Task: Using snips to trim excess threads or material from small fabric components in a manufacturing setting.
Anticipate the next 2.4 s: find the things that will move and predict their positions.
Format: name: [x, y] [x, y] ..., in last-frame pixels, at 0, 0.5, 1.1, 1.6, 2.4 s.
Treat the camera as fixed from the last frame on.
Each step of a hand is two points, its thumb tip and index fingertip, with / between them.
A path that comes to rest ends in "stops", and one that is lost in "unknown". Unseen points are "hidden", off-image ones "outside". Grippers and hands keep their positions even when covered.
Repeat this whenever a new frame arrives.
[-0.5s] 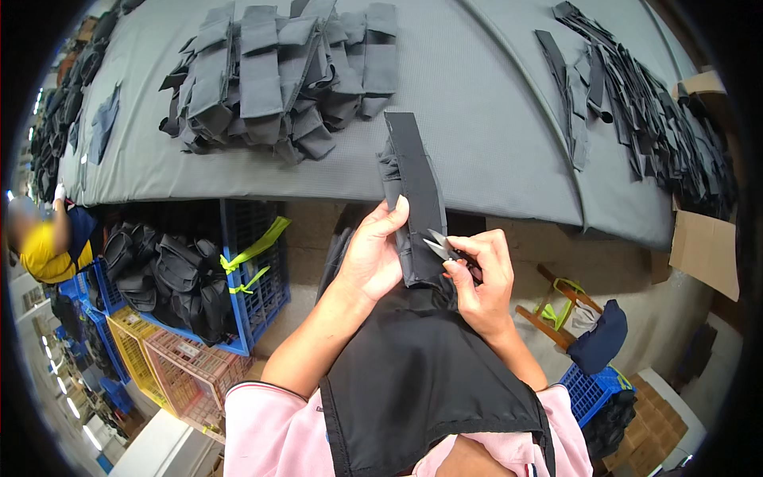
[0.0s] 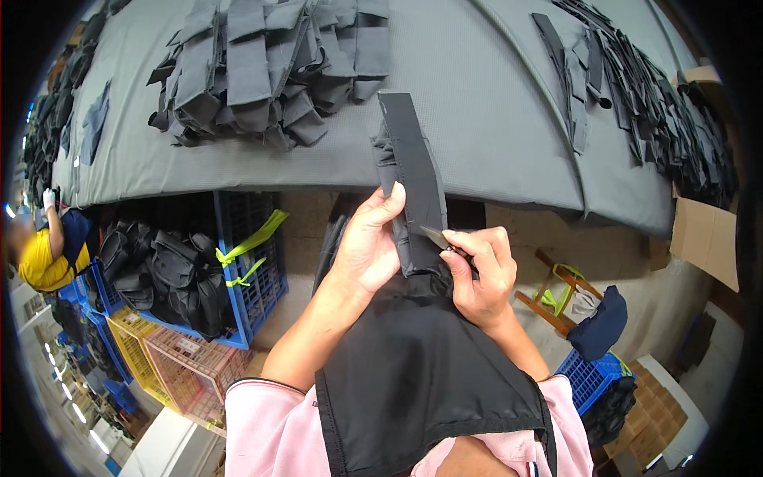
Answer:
dark gray fabric strip piece: [412, 185] [399, 185] [408, 196] [409, 200] [399, 215]
black thread snips: [452, 247] [474, 256] [455, 252] [450, 254] [407, 267]
left hand: [392, 183]/[412, 181] [375, 180]/[398, 177] [386, 190]/[412, 186] [388, 195]/[412, 192] [397, 213]/[409, 242]
right hand: [442, 247]/[450, 229] [458, 259]/[470, 237] [441, 259]/[454, 234] [440, 261]/[452, 244] [406, 273]/[411, 253]

